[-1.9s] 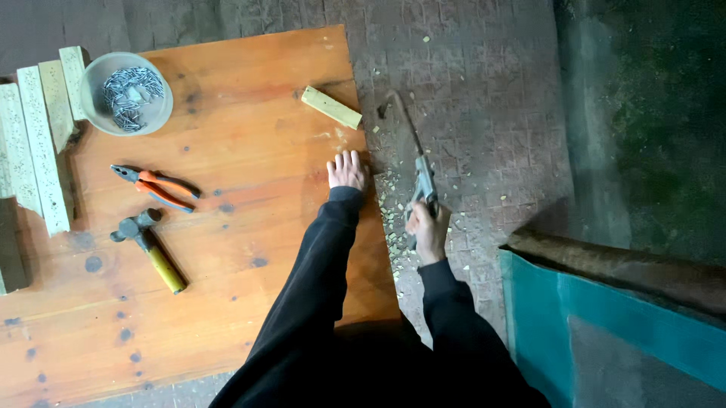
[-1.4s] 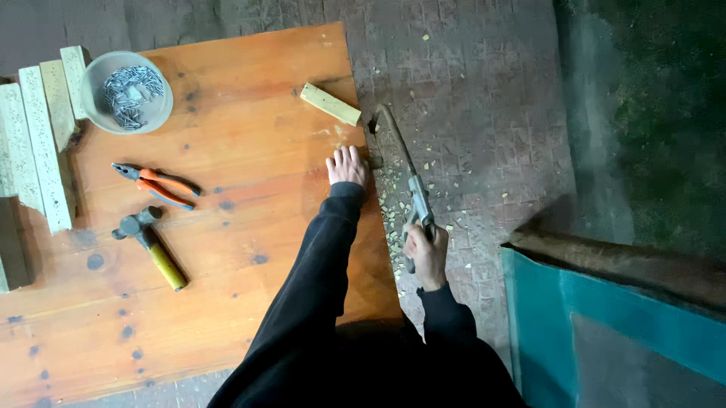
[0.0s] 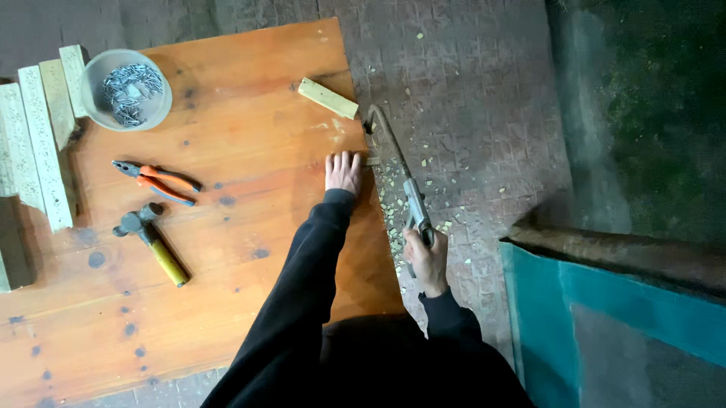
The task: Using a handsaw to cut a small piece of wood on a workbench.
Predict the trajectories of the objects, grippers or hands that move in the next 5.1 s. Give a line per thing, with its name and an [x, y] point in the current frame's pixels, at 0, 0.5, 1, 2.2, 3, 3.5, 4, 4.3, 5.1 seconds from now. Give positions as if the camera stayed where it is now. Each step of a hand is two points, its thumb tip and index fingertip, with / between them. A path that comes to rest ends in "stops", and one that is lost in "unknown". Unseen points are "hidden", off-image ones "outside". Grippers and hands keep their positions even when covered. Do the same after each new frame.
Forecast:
hacksaw with grey handle: [404, 179] [401, 176] [390, 150] [404, 185] [412, 184] [406, 185] [408, 172] [397, 174] [386, 140]
right hand: [404, 230]/[410, 254] [399, 229]/[406, 254] [391, 180]/[394, 199] [407, 236]/[418, 262] [410, 239]/[420, 265] [406, 239]/[418, 263] [410, 210]/[420, 235] [395, 214]/[403, 235] [384, 169]/[389, 186]

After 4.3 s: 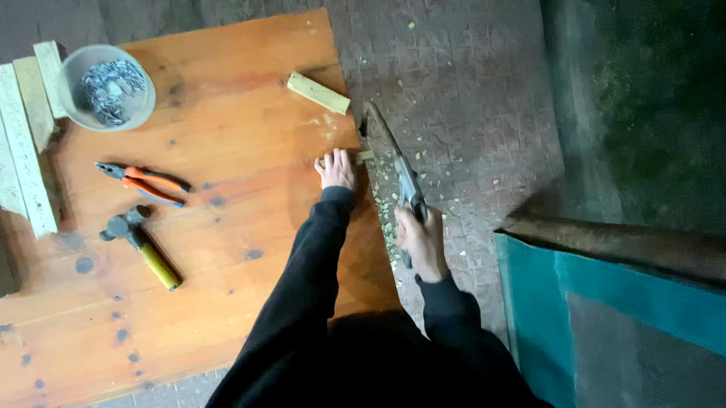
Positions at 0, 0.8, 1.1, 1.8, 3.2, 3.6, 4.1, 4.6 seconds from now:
hacksaw with grey handle: [398, 168] [385, 133] [400, 172] [416, 171] [405, 173] [404, 165] [398, 162] [389, 142]
left hand: [344, 165]/[343, 153] [350, 168]/[347, 157] [350, 165]/[346, 158] [358, 162]/[345, 156] [350, 161]/[346, 154] [350, 161]/[347, 152] [357, 151]/[349, 141] [360, 156]/[350, 141]
right hand: [397, 209]/[406, 231] [383, 163]/[389, 180] [399, 224]/[403, 246] [416, 208]/[427, 230] [407, 212]/[409, 229] [402, 191]/[415, 219] [396, 194]/[407, 214] [386, 182]/[394, 199]

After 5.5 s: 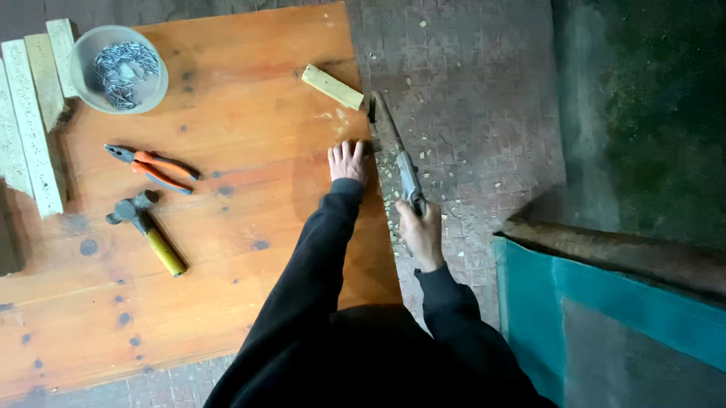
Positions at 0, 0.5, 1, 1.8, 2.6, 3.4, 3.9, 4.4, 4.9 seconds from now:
hacksaw with grey handle: [402, 159] [392, 134] [401, 168] [388, 120] [387, 125] [391, 131] [391, 147] [398, 167] [401, 161]
left hand: [367, 155]/[360, 141] [359, 164]/[359, 144] [368, 156]/[356, 145] [362, 165]/[359, 147] [361, 168]/[357, 149] [361, 168]/[355, 149] [352, 154]/[354, 142] [363, 162]/[352, 150] [368, 157]/[354, 143]
right hand: [398, 204]/[402, 221] [389, 165]/[405, 169] [395, 220]/[397, 240] [385, 155]/[386, 166] [382, 161]/[383, 174] [386, 169]/[389, 180] [388, 193]/[389, 208] [388, 215]/[394, 237] [399, 204]/[407, 200]

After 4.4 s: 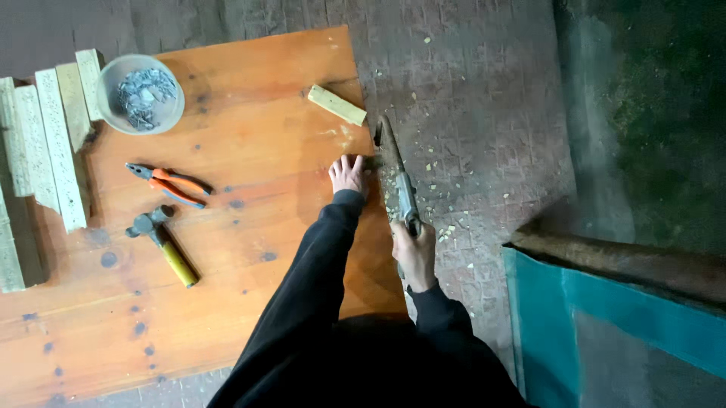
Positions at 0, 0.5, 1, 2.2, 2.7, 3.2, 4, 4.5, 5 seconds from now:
hacksaw with grey handle: [400, 179] [403, 173] [405, 168] [402, 141] [418, 160] [407, 179] [402, 181] [390, 134] [407, 186]
right hand: [391, 225]/[397, 246] [401, 214]/[410, 210] [408, 207]/[406, 232] [404, 161]/[405, 177] [421, 192]/[420, 213] [408, 227]/[409, 249] [402, 231]/[402, 247] [391, 171]/[391, 182] [403, 236]/[406, 257]

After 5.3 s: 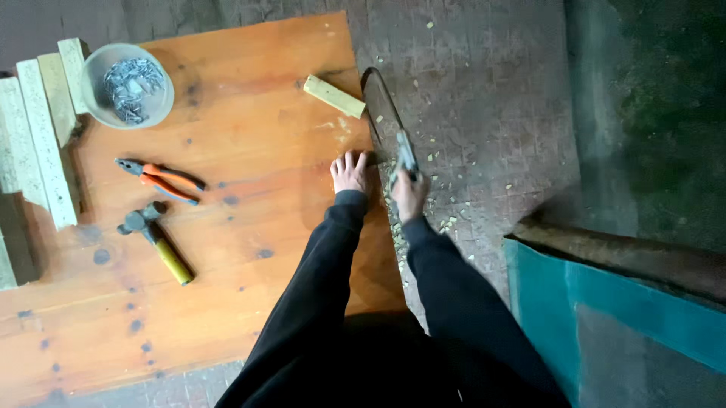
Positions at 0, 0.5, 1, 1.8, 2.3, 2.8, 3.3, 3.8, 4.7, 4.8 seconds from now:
hacksaw with grey handle: [395, 133] [404, 139] [405, 153] [405, 164] [395, 156] [396, 154] [397, 150] [404, 140] [410, 166] [408, 153]
small dark wood piece: [364, 161] [370, 163] [361, 158] [356, 146] [361, 152] [362, 150] [362, 150] [371, 158] [363, 149] [364, 152]
left hand: [375, 167]/[364, 155] [377, 172]/[371, 160] [369, 164]/[362, 152] [353, 152]/[354, 141] [363, 163]/[361, 146] [373, 157]/[359, 144] [369, 159]/[360, 144] [370, 164]/[370, 150] [372, 155]/[361, 145] [366, 157]/[363, 147]
right hand: [394, 168]/[396, 175] [401, 173]/[398, 192] [400, 196]/[399, 214] [409, 211]/[411, 228] [398, 201]/[398, 219] [387, 178]/[393, 198] [398, 184]/[398, 201] [406, 175]/[414, 179] [408, 212]/[412, 238] [407, 194]/[407, 220]

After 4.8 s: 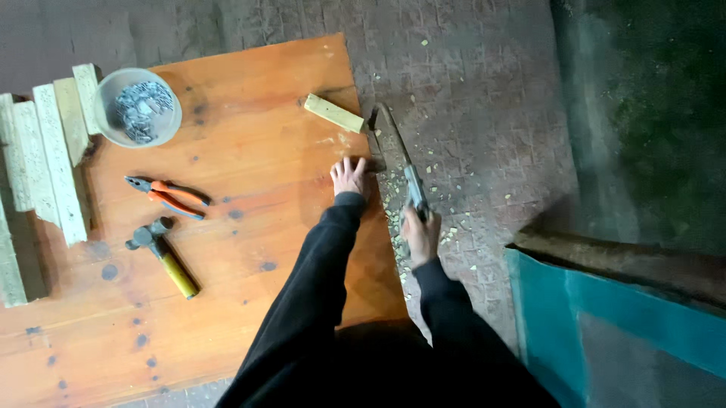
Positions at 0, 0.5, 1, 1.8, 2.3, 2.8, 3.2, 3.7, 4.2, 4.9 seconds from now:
hacksaw with grey handle: [405, 167] [399, 157] [404, 160] [394, 159] [399, 186] [396, 169] [385, 146] [398, 175] [420, 162] [421, 210]
small dark wood piece: [364, 167] [370, 177] [365, 173] [361, 172] [363, 172] [361, 170] [358, 167] [363, 169] [360, 168] [350, 182]
left hand: [365, 172]/[363, 162] [367, 178]/[368, 170] [368, 176]/[364, 167] [368, 193]/[360, 168] [367, 179]/[361, 169] [361, 175]/[361, 162] [354, 174]/[357, 160] [361, 173]/[364, 164] [362, 172]/[362, 164] [347, 193]/[342, 175]
right hand: [405, 205]/[406, 231] [393, 196]/[393, 213] [408, 181]/[412, 203] [397, 197]/[398, 215] [400, 239]/[402, 253] [392, 214]/[396, 230] [384, 187]/[387, 193] [394, 221]/[403, 222] [416, 203]/[421, 222] [425, 253]/[430, 273]

